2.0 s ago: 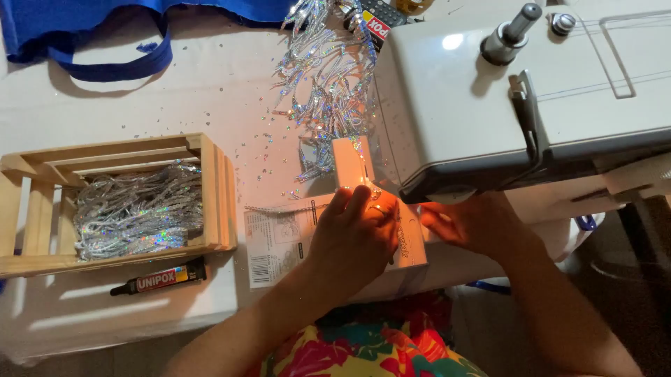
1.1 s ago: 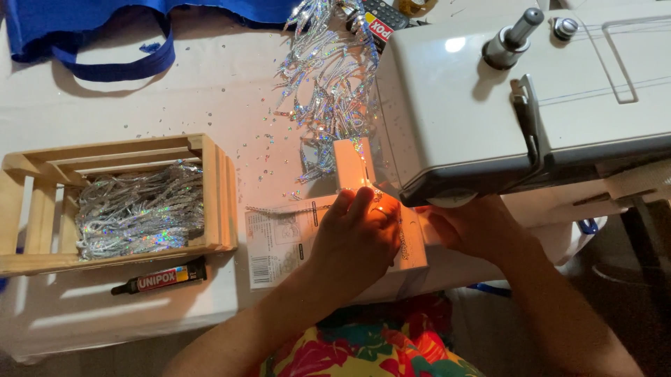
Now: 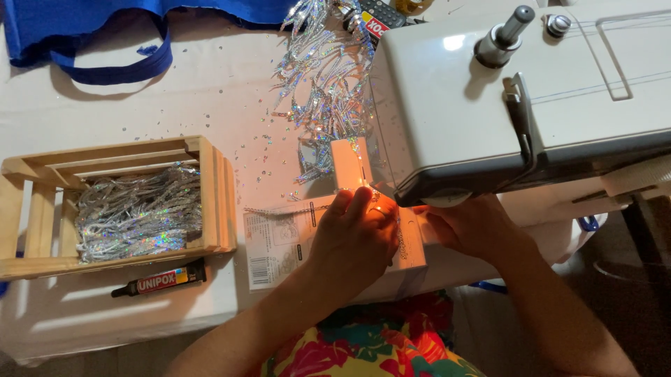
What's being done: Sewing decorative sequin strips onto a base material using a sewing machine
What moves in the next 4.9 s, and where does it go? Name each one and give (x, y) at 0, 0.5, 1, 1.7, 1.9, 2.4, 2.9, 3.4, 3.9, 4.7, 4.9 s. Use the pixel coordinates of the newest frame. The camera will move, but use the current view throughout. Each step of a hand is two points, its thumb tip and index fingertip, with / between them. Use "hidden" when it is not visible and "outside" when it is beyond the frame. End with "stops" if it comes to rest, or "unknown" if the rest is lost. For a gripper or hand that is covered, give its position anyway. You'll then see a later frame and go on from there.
left hand: (394, 226)/(390, 219) (394, 228)/(390, 220) (394, 227)/(392, 215) (398, 226)/(392, 215) (395, 227)/(389, 218) (395, 228)/(390, 216) (395, 227)/(391, 216) (391, 222)/(388, 215) (387, 214)/(381, 208) stops
right hand: (432, 214)/(432, 211) (451, 209)/(453, 217) (445, 203)/(459, 216) (434, 218)/(460, 202) (427, 221)/(430, 208) (437, 215)/(440, 210) (425, 211)/(433, 208) (421, 215)/(423, 208) (433, 202)/(454, 214) (432, 212)/(450, 217) (427, 215)/(446, 218)

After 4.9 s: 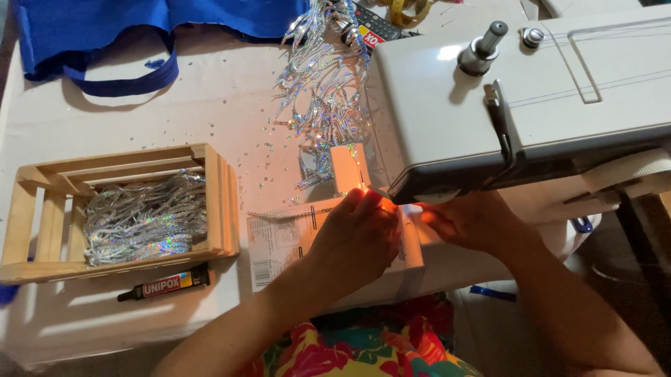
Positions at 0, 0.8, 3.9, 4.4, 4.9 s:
silver sequin strip: hidden hidden (160, 188) (13, 200) (177, 327)
left hand: (388, 216)/(382, 210) (388, 218)/(382, 210) (172, 195)/(171, 193) outside (141, 333)/(144, 341)
right hand: (424, 217)/(442, 221) (440, 216)/(446, 209) unknown

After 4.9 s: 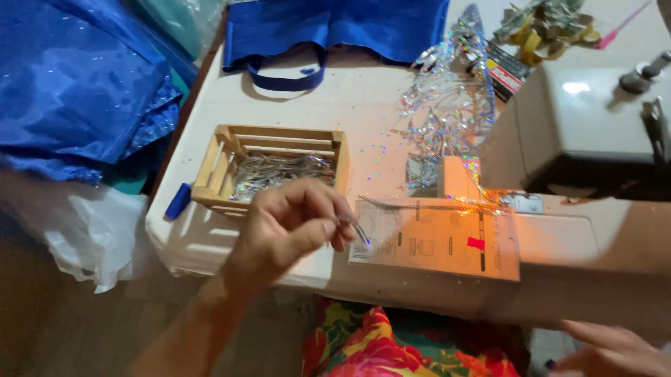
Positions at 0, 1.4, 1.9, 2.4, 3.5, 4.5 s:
silver sequin strip: (356, 228) (447, 299) (463, 303) (482, 303) (412, 200) (401, 201)
left hand: (336, 224)/(333, 231) (435, 297)/(439, 295) (454, 309)/(451, 300) (474, 301)/(468, 299) (476, 213)/(470, 221) (471, 215)/(472, 221)
right hand: outside/(551, 328) (459, 310)/(458, 306) (473, 317)/(482, 302) (484, 296)/(497, 303) (527, 241)/(536, 208) (520, 233)/(528, 231)

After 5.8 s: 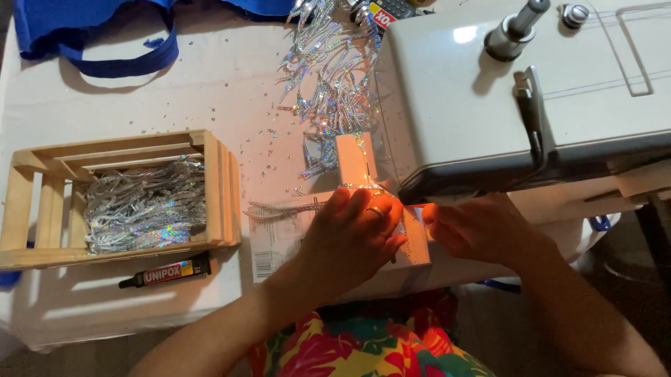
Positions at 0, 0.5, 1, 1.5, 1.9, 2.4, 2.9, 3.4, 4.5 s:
left hand: (405, 234)/(390, 221) (403, 229)/(390, 218) (402, 229)/(390, 219) (402, 228)/(389, 218) (402, 230)/(388, 219) (396, 228)/(384, 222) (401, 227)/(386, 216) (382, 210)/(376, 226) (382, 216)/(380, 216)
right hand: (434, 219)/(444, 228) (449, 218)/(451, 217) (444, 222)/(448, 218) (442, 209)/(446, 210) (439, 222)/(444, 213) (422, 203)/(428, 198) (451, 220)/(468, 218) (476, 242)/(487, 228) (421, 208)/(443, 210)

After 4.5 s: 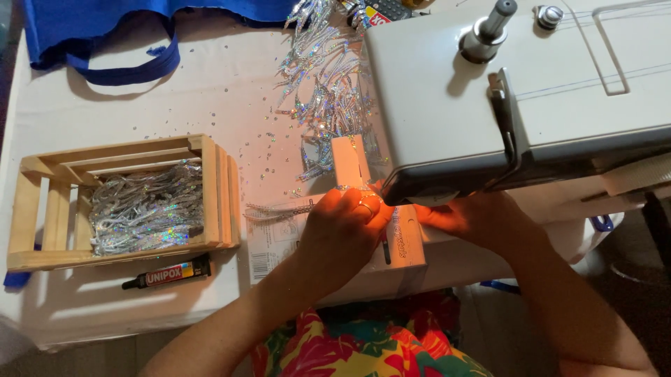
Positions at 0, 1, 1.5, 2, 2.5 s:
left hand: (378, 217)/(376, 217) (381, 215)/(376, 218) (386, 218)/(382, 219) (382, 217)/(384, 216) (362, 219)/(379, 225)
right hand: (416, 208)/(439, 210) (420, 226)/(426, 217) (420, 224)/(436, 224) (444, 215)/(458, 219) (470, 245)/(469, 235)

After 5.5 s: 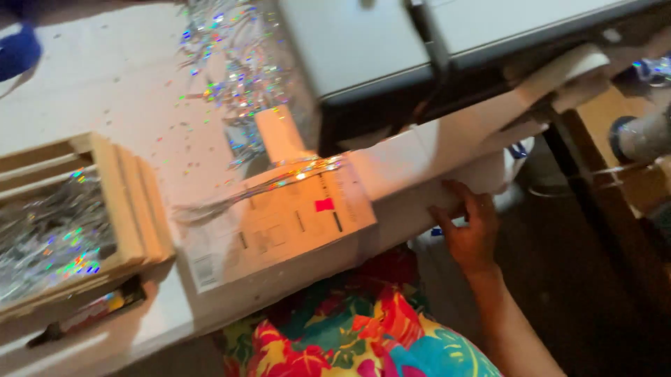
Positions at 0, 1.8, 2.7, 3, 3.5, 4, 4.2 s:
dark metal tweezers: hidden (428, 184) (423, 174) stops
left hand: (355, 10)/(349, 7) (288, 322)/(274, 311) (361, 208)/(348, 187) (364, 207)/(343, 197) (362, 199)/(346, 194) (361, 195)/(335, 210) (355, 190)/(332, 211)
right hand: (433, 204)/(454, 181) (429, 198)/(422, 167) (403, 182)/(411, 184) (403, 184)/(413, 185) (402, 183)/(414, 187) (403, 186)/(404, 176) (403, 185)/(405, 177)

